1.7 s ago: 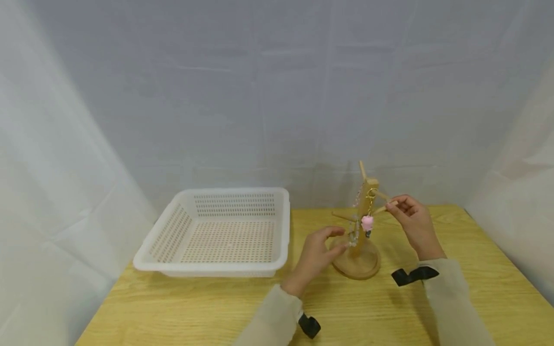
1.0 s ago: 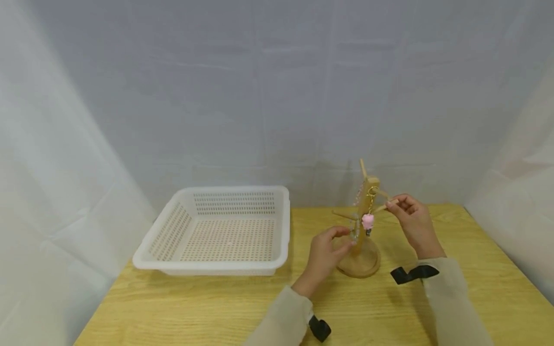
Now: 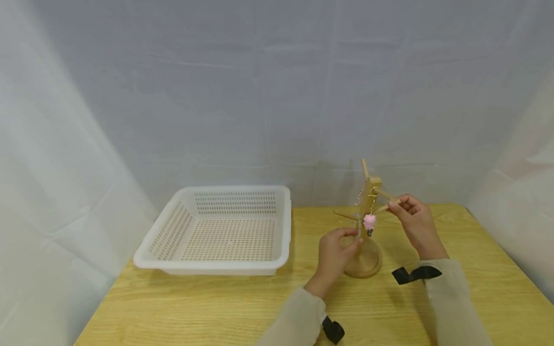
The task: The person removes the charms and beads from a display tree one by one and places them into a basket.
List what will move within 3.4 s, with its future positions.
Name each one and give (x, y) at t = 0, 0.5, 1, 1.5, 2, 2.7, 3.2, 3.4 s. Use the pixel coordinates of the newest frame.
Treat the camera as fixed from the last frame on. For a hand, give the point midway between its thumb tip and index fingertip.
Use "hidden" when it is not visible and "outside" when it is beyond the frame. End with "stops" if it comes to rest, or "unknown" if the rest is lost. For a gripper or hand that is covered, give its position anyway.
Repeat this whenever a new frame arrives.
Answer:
clear bead charm: (359, 233) (358, 233) (357, 230) (355, 227) (347, 223) (335, 219) (314, 211) (305, 210)
left hand: (351, 234) (351, 234) (349, 230) (345, 225) (339, 219) (325, 215) (305, 208) (298, 208)

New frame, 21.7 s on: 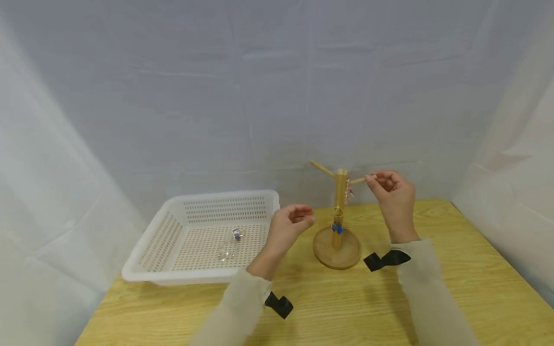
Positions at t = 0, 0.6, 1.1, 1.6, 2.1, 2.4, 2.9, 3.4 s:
left hand: (306, 213) (315, 223) (318, 228) (322, 231) (325, 227) stops

